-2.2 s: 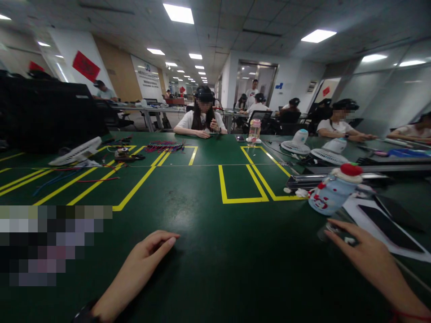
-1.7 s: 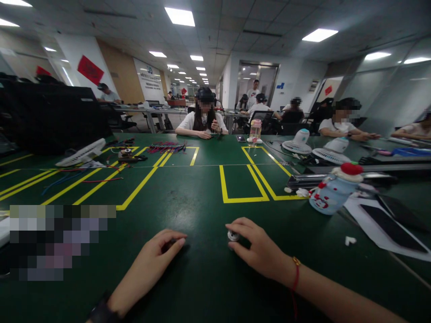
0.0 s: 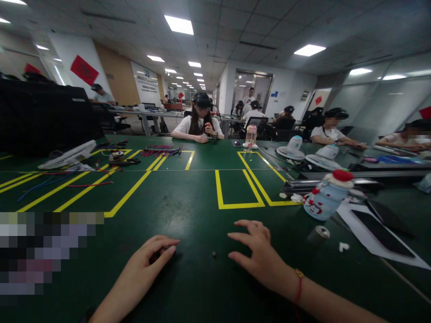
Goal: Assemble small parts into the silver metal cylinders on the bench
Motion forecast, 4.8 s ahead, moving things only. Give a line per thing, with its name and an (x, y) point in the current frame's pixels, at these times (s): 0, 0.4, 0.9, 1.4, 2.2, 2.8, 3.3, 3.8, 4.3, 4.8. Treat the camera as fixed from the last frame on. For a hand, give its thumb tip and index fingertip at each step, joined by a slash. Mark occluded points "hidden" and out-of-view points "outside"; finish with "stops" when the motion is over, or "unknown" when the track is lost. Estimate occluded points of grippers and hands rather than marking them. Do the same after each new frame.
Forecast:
silver metal cylinder: (319, 236) (319, 236) (319, 236) (319, 236) (229, 248) (228, 249) (282, 236) (320, 239) stops
tiny dark metal part: (214, 254) (214, 254) hidden hidden hidden (218, 238) hidden hidden hidden hidden
left hand: (174, 248)/(180, 243) (177, 249)/(183, 244) (177, 249)/(182, 247) (177, 250)/(182, 248) (179, 249)/(185, 248) (216, 241)/(220, 238) (180, 251)/(184, 227) (162, 254)/(170, 227) (162, 253)/(173, 229) (162, 254)/(172, 230)
right hand: (235, 257)/(230, 237) (233, 262)/(229, 245) (286, 226)/(282, 223) (323, 228)/(322, 226) (233, 259)/(225, 233) (229, 261)/(226, 235) (283, 244)/(282, 225) (251, 255)/(245, 238) (317, 225)/(319, 223) (331, 235)/(333, 234)

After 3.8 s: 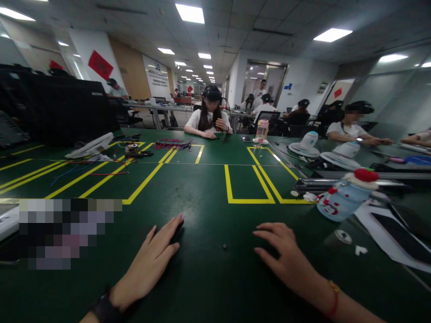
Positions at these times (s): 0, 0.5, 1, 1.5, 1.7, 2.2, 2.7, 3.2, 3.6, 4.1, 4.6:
silver metal cylinder: (338, 240) (338, 240) (338, 240) (338, 240) (335, 239) (239, 243) (242, 240) (259, 240) (337, 240) stops
tiny dark metal part: hidden hidden hidden hidden hidden hidden (235, 230) (226, 247) (226, 247) hidden hidden
left hand: (175, 241)/(182, 217) (175, 241)/(184, 219) (175, 242)/(184, 220) (176, 242)/(185, 221) (175, 242)/(185, 221) (184, 244)/(189, 226) (232, 232)/(237, 229) (213, 244)/(218, 225) (190, 239)/(195, 226) (190, 240)/(196, 231) (191, 239)/(196, 230)
right hand: (261, 250)/(255, 233) (333, 226)/(335, 224) (346, 238)/(349, 236) (345, 239)/(343, 231) (340, 246)/(341, 226) (242, 252)/(232, 228) (243, 252)/(240, 226) (262, 247)/(259, 225) (333, 242)/(342, 228) (228, 250)/(225, 247) (351, 240)/(350, 239)

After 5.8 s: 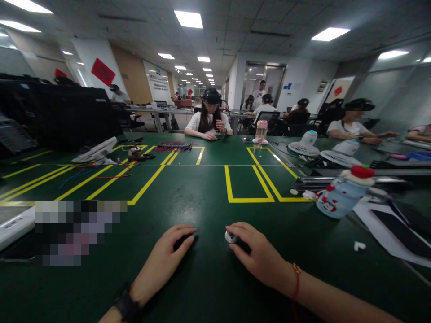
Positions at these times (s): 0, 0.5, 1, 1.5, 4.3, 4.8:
silver metal cylinder: (231, 238) (233, 237) (235, 238) (235, 238) (331, 236) (331, 236)
tiny dark metal part: hidden (229, 224) (224, 241) hidden (223, 244) (223, 244)
left hand: (193, 237)/(198, 231) (227, 224)/(232, 224) (221, 243)/(227, 238) (222, 246)/(229, 237) unknown

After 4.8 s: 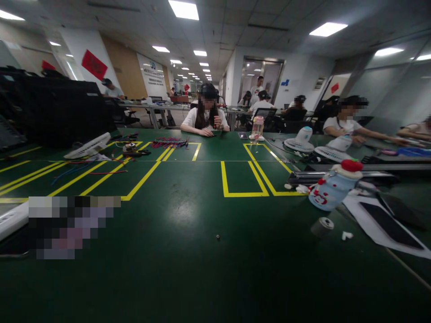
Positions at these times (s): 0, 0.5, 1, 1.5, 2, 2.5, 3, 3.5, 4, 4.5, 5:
silver metal cylinder: (322, 227) (322, 227) (322, 226) (235, 229) (230, 230) (231, 231) (230, 230) (229, 229) (228, 228) (228, 230) (227, 232)
tiny dark metal part: (218, 237) (218, 237) (221, 233) (225, 230) (228, 226) hidden hidden hidden hidden hidden hidden

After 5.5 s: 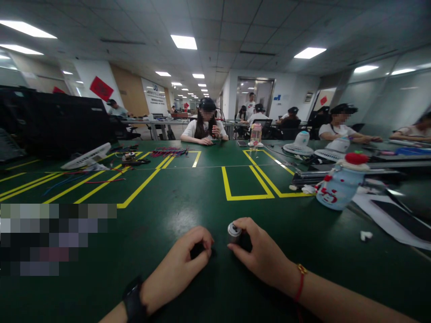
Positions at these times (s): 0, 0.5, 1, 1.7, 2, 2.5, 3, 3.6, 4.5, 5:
silver metal cylinder: (234, 233) (234, 233) (232, 234) (234, 236) (238, 237) (337, 224) stops
tiny dark metal part: hidden hidden hidden (227, 221) (219, 242) (216, 252) stops
left hand: (207, 251)/(212, 254) (205, 251)/(212, 254) (225, 238)/(231, 230) (223, 223)/(227, 223) (213, 243)/(218, 238) (194, 232)/(201, 214) (192, 229)/(199, 217) (193, 228)/(199, 218) (190, 226)/(197, 220) (195, 226)/(202, 225)
right hand: (236, 247)/(233, 228) (235, 247)/(233, 228) (233, 249)/(230, 231) (235, 251)/(232, 222) (238, 251)/(232, 222) (328, 226)/(335, 210) (221, 242)/(220, 241) (343, 211)/(344, 213) (340, 215)/(339, 215) (341, 218)/(340, 216)

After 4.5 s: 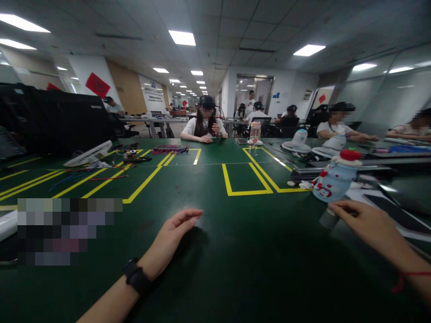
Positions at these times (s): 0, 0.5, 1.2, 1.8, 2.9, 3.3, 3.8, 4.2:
silver metal cylinder: (329, 218) (329, 218) (299, 215) (233, 232) (272, 217) (328, 220) stops
left hand: (195, 218)/(201, 213) (200, 218)/(205, 217) (203, 218)/(208, 219) (233, 222)/(238, 225) (198, 215)/(208, 211) (191, 213)/(204, 210) stops
right hand: (333, 208)/(332, 208) (334, 210)/(334, 209) (299, 217)/(293, 201) (229, 248)/(230, 217) (274, 221)/(270, 203) (308, 220)/(313, 198) (271, 210)/(269, 209) (330, 207)/(330, 207)

